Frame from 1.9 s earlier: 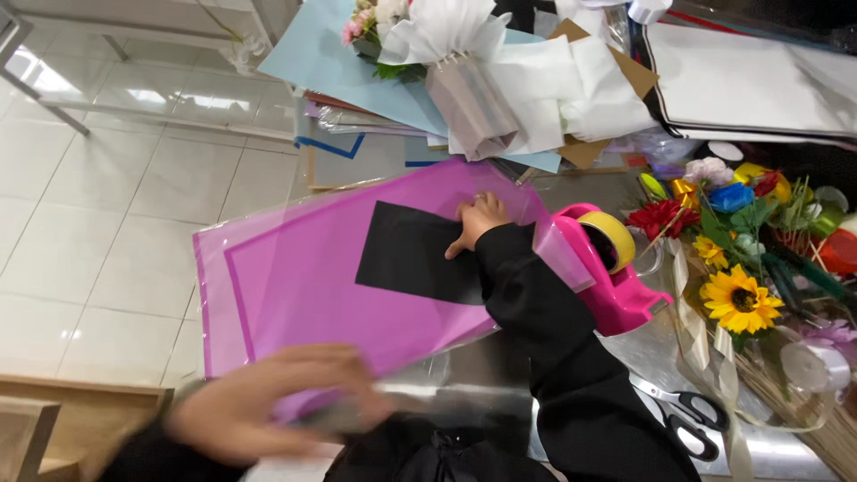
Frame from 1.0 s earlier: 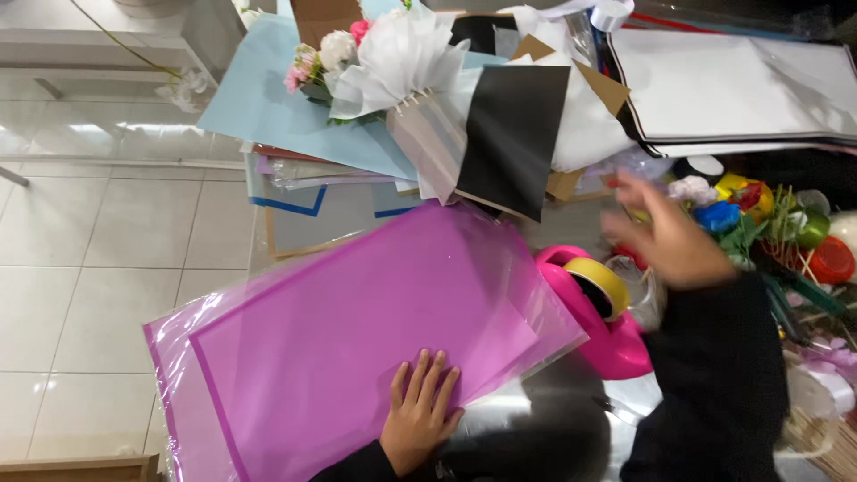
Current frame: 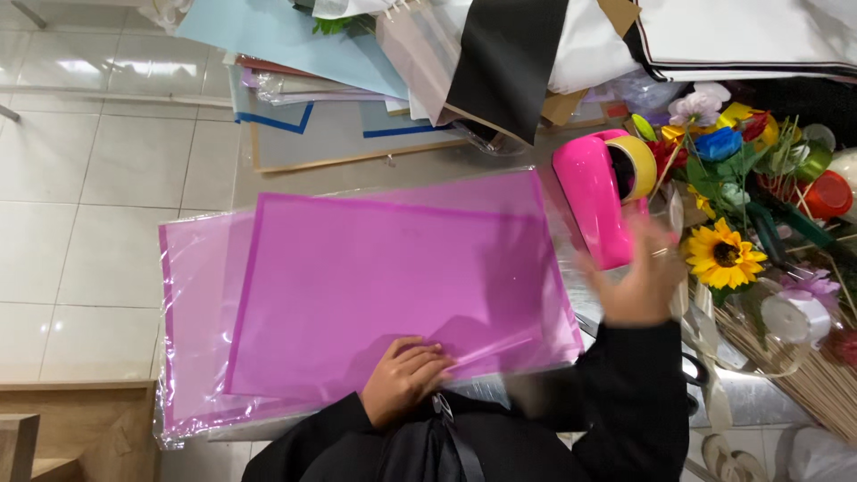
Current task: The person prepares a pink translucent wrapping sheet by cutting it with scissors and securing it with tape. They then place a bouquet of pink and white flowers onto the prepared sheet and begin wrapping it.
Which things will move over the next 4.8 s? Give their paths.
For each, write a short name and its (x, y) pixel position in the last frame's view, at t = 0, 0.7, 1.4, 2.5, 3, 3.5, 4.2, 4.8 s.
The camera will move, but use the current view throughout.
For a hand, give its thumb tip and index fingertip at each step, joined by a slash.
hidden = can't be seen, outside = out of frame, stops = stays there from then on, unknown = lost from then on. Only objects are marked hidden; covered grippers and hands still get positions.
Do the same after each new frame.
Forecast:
plastic pack of pink wrapping sheets: (355, 305) (272, 337) stops
pink translucent wrapping sheet: (395, 297) (432, 287) (411, 268) (435, 284) (423, 292) (413, 294) (440, 281) (445, 76)
pink and white flower bouquet: (402, 20) (402, 20) outside (440, 261) (425, 263) (422, 279) (445, 268) (497, 246)
left hand: (453, 382)/(454, 366) (432, 386)/(453, 379) (371, 333)/(355, 326) (433, 350)/(441, 359) (491, 310)/(448, 316) (468, 315)/(424, 320) (489, 348)/(470, 336) (511, 319)/(515, 314)
right hand: (576, 268)/(628, 223) (547, 291)/(545, 250) (401, 84)/(456, 32) (489, 345)/(520, 276) (498, 338)/(507, 283) (500, 319)/(514, 282) (506, 295)/(512, 288) (587, 467)/(562, 423)

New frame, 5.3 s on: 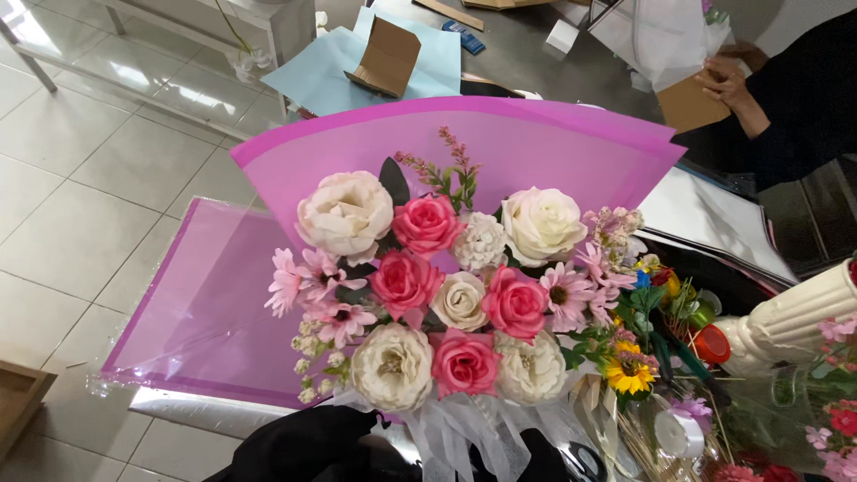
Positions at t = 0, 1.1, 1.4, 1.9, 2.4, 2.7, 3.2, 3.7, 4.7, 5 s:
pink translucent wrapping sheet: (469, 158) (350, 175) (382, 337) (296, 301) (314, 312) (372, 349) (452, 345) (404, 320) (398, 314) (388, 308)
pink and white flower bouquet: (455, 308) (394, 274) (415, 259) (448, 146) (463, 169) stops
left hand: (395, 354)/(403, 347) (424, 342)/(439, 329) (361, 348)/(360, 357) (292, 367)/(301, 360) (366, 367)/(380, 372) (443, 436)/(457, 436) (396, 418)/(408, 440) (399, 435)/(405, 443) (313, 365)/(319, 386) (316, 372)/(312, 380)
right hand: outside/(524, 455) (409, 370)/(439, 329) (429, 344)/(469, 314) (458, 229)/(500, 205) (424, 386)/(422, 368) (488, 385)/(479, 417) (511, 418)/(516, 412) (436, 407)/(419, 377) (403, 395)/(380, 366) (436, 394)/(431, 359)

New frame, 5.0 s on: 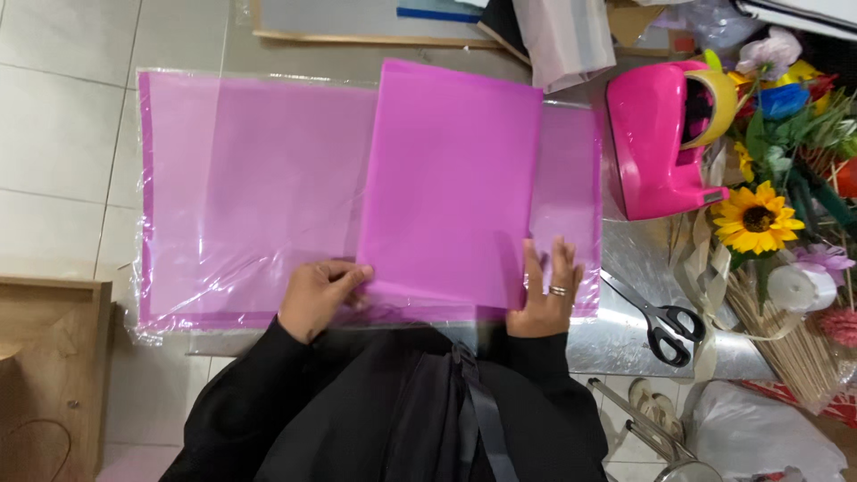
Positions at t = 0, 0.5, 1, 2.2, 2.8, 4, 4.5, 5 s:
pink translucent wrapping sheet: (450, 185) (458, 195) (464, 201) (451, 196) (452, 189) (408, 176) (371, 164) (372, 146)
left hand: (377, 274)/(373, 279) (385, 286)/(369, 287) (403, 289)/(390, 300) (349, 257)/(331, 222) (383, 267)/(371, 237) (355, 245)/(352, 241) (359, 235)/(318, 212) (260, 189)/(227, 185)
right hand: (526, 282)/(520, 247) (495, 307)/(474, 285) (470, 290)/(447, 268) (555, 304)/(583, 277) (474, 283)/(450, 250) (533, 295)/(551, 281) (514, 303)/(509, 313) (670, 355)/(668, 308)

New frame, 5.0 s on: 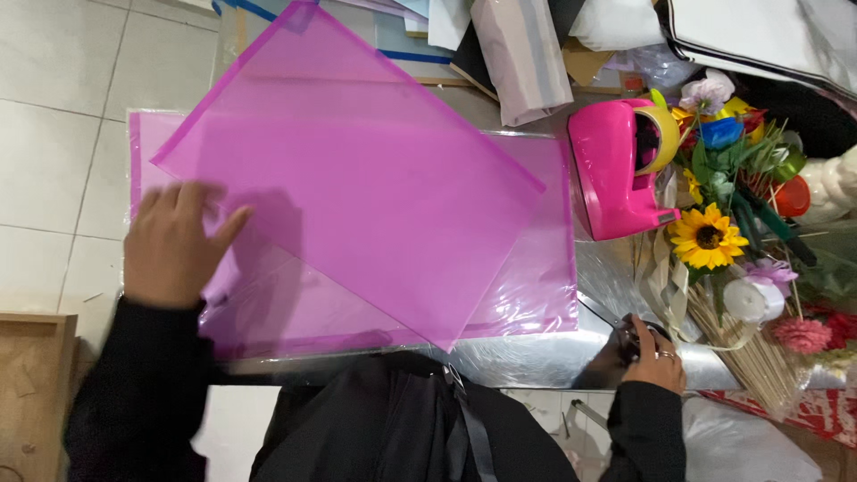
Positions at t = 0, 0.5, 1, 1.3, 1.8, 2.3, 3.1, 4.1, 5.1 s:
pink translucent wrapping sheet: (355, 174) (377, 178) (383, 191) (390, 191) (415, 209) (316, 262) (418, 238) (399, 220) (378, 225)
black-handled scissors: (627, 332) (619, 340) (615, 339) (618, 338) (620, 330) (629, 324) (666, 327) (620, 353) (579, 308)
left hand: (246, 215)/(212, 212) (197, 194)/(176, 215) (175, 213)/(177, 208) (247, 198)/(224, 204) (270, 248)/(264, 243) (293, 401)/(288, 389) (556, 399)/(562, 384) (575, 311)/(559, 267) (565, 300)/(530, 254)
right hand: (642, 370)/(637, 324) (637, 375)/(633, 331) (640, 374)/(631, 331) (637, 371)/(630, 329) (630, 358)/(628, 324) (638, 350)/(631, 314) (679, 367)/(680, 328) (623, 388)/(643, 358) (581, 343)/(597, 340)

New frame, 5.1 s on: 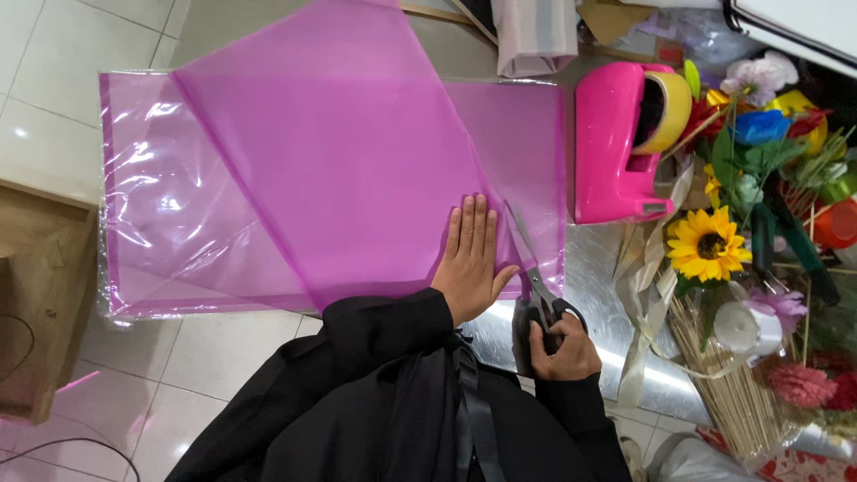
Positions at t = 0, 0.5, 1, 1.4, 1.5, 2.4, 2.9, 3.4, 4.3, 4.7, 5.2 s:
pink translucent wrapping sheet: (351, 158) (345, 157) (340, 140) (343, 127) (346, 126) (351, 128) (375, 144) (393, 148) (381, 148) stops
black-handled scissors: (538, 288) (529, 268) (490, 175) (472, 111) (471, 103) outside (572, 244) (597, 301) stops
left hand: (522, 274)/(495, 217) (523, 276)/(500, 216) (508, 283)/(478, 215) (501, 279)/(479, 212) (503, 281)/(480, 213) (509, 285)/(497, 218) (513, 279)/(527, 236) (497, 272)/(527, 238) (484, 274)/(524, 238) (491, 275)/(521, 237) (470, 222)/(461, 191)
right hand: (536, 327)/(555, 329) (533, 305)/(556, 327) (512, 260)/(532, 250) (517, 177)/(519, 198) (506, 170)/(517, 190) (520, 70)/(541, 96) (573, 283)/(586, 285) (529, 283)/(549, 269) (520, 275)/(536, 253) (519, 274)/(533, 251) (480, 204)/(512, 180)

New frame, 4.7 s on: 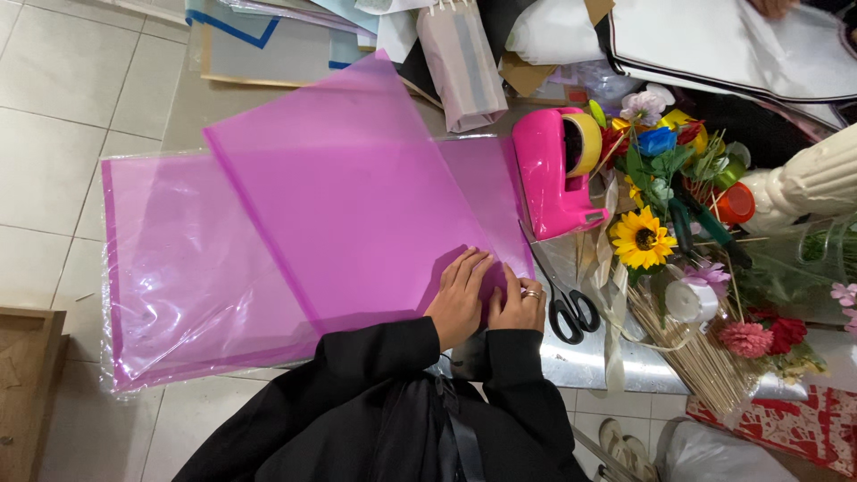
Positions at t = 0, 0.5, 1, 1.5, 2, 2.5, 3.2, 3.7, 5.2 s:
pink translucent wrapping sheet: (362, 208) (360, 209) (354, 220) (344, 208) stops
pink translucent wrapping sheet: hidden hidden hidden (382, 148) (386, 257) (395, 265) (351, 207) (346, 212) (360, 207)
left hand: (476, 300)/(495, 263) (450, 258)/(436, 233) (430, 250)/(416, 224) (393, 211)/(430, 209) (181, 178)/(280, 199) (277, 227)/(294, 210) (220, 231)/(220, 226) (163, 240)/(159, 230) (328, 256)/(263, 242)
right hand: (498, 296)/(506, 273) (451, 241)/(475, 216) (428, 169)/(439, 149) (437, 182)/(453, 176) (421, 348)/(409, 336) (521, 299)/(534, 283) (320, 372)/(325, 333) (379, 324)/(388, 332) (413, 303)/(405, 287)

